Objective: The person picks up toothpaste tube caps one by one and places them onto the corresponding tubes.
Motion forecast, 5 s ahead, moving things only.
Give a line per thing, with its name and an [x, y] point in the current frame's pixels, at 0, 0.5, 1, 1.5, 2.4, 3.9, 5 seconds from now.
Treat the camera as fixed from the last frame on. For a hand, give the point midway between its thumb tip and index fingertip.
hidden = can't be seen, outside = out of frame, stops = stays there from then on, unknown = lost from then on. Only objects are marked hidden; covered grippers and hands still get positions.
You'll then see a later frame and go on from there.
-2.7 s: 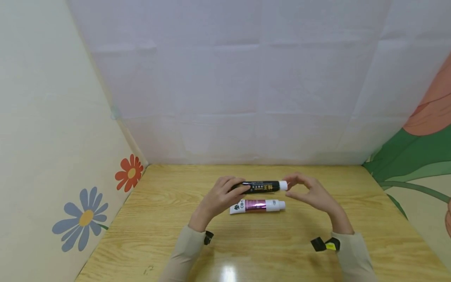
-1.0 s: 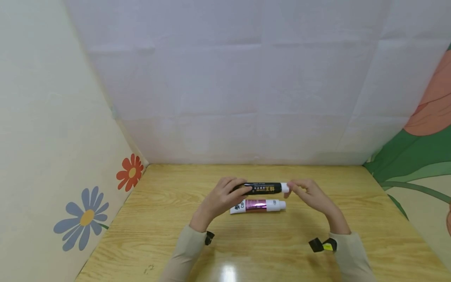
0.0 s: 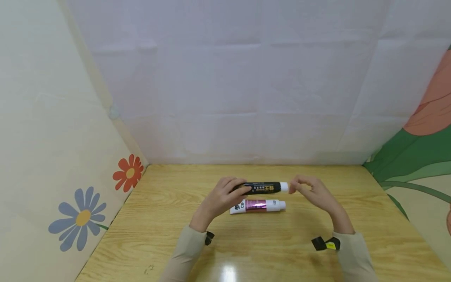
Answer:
right hand: [284, 187] [280, 185] [276, 187] [277, 187] [276, 184] [280, 190] [271, 188]

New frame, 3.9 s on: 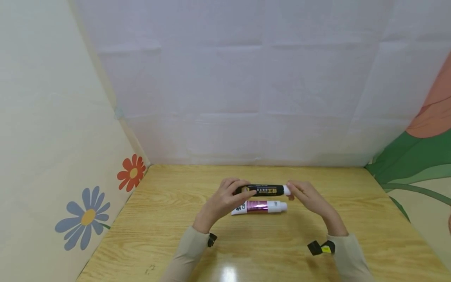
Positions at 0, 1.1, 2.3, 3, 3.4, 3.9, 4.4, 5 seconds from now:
black toothpaste tube: [261, 190] [259, 188] [262, 201] [262, 210] [261, 214] [262, 216] [262, 222] [260, 227]
white toothpaste cap: [287, 190] [286, 187] [289, 200] [288, 210] [289, 213] [289, 216] [289, 222] [287, 228]
left hand: [244, 196] [245, 195] [242, 205] [241, 213] [240, 216] [238, 218] [238, 223] [237, 229]
right hand: [281, 191] [272, 189] [277, 203] [277, 213] [277, 217] [278, 219] [278, 225] [277, 231]

